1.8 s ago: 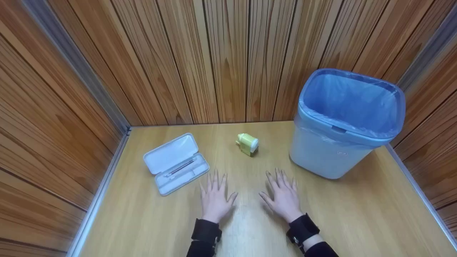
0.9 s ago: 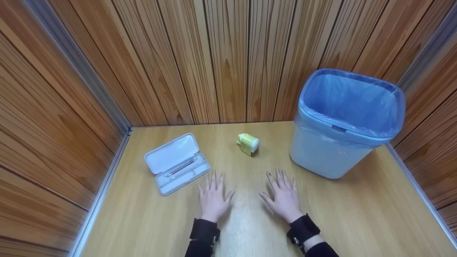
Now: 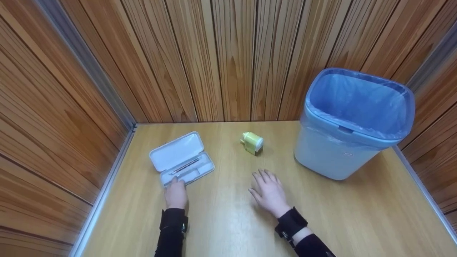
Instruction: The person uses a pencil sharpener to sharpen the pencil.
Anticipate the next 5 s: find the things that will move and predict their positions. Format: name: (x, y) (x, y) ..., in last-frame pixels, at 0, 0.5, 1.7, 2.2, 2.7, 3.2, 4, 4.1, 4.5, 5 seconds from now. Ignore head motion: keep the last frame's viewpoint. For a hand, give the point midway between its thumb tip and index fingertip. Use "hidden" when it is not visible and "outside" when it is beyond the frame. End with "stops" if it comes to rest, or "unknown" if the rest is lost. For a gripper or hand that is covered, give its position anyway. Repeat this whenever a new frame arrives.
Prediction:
white hinged pencil case: (182, 162) (196, 167) (244, 179) (252, 176) stops
yellow-green pencil: (185, 164) (199, 170) (246, 182) (252, 180) (256, 178) (257, 178) (257, 178) (257, 178) (256, 178) (252, 179)
dark red pencil: (186, 166) (200, 172) (246, 184) (254, 182) stops
left hand: (186, 186) (200, 192) (237, 202) (243, 198) (246, 198) (248, 181) (248, 180) (248, 180) (249, 180) (245, 177)
right hand: (255, 181) (241, 185) (270, 200) (277, 200) stops

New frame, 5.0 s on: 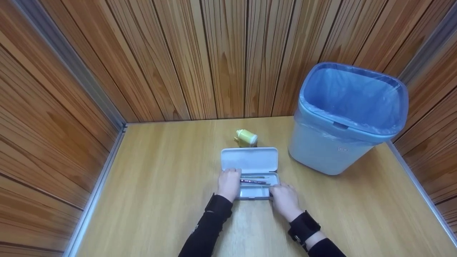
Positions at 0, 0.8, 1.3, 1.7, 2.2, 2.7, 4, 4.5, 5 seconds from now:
yellow-green crank pencil sharpener: (246, 139) (246, 139) (245, 138) (245, 137) (244, 136) (246, 134) (261, 211) (259, 211) (264, 224)
yellow-green pencil: (247, 177) (232, 181) (221, 181) (213, 182) (210, 181) (209, 181) (215, 189) stops
left hand: (240, 176) (224, 183) (214, 186) (206, 187) (203, 187) (202, 188) (209, 196) stops
right hand: (275, 197) (268, 171) (252, 134) (249, 132) (247, 140) (250, 138) (260, 208) (262, 208) (265, 221)

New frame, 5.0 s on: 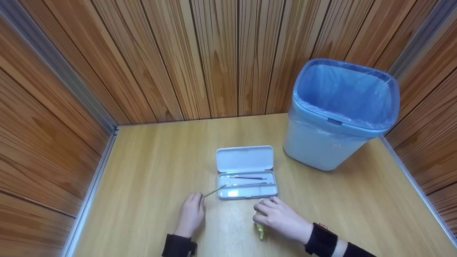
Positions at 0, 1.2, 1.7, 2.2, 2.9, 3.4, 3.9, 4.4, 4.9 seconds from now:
yellow-green crank pencil sharpener: (261, 223) (264, 211) (267, 208) stops
yellow-green pencil: (212, 192) (213, 193) (213, 194) (219, 196) (239, 204) (245, 204) (250, 204) stops
left hand: (207, 199) (208, 199) (208, 200) (213, 202) (231, 207) (239, 206) (247, 207) stops
right hand: (263, 220) (263, 213) (270, 210) (269, 206) (268, 206) (270, 205) (269, 205) stops

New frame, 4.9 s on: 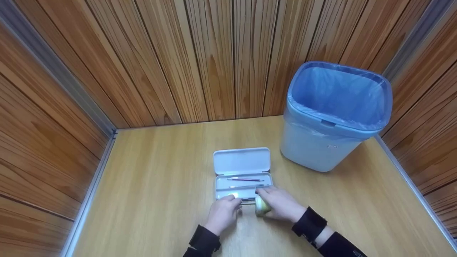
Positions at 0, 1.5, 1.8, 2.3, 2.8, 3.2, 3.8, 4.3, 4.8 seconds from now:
left hand: (244, 207) (268, 204) stops
right hand: (263, 205) (281, 207) (281, 212) (283, 216) (285, 198) (282, 189) (278, 187) (278, 189) (280, 200)

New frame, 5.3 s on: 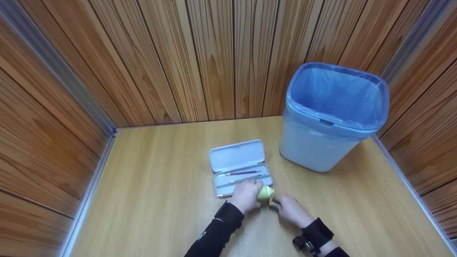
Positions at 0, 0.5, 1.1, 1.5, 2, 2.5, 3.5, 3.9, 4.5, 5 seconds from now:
right hand: (276, 206) (277, 208) (277, 189) (274, 179) (271, 181) (273, 188) (278, 209) (279, 200) (274, 180) (277, 202)

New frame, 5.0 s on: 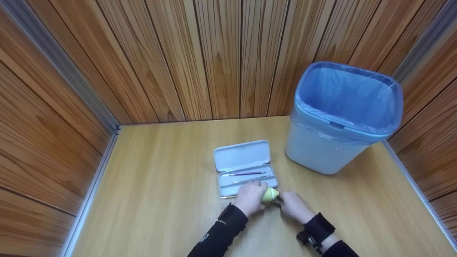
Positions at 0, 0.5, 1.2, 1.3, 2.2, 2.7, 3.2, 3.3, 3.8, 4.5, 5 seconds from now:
right hand: (281, 205) (284, 211) (282, 185) (281, 183) (281, 212) (284, 199) (280, 184) (279, 183) (278, 195) (284, 208) (281, 187)

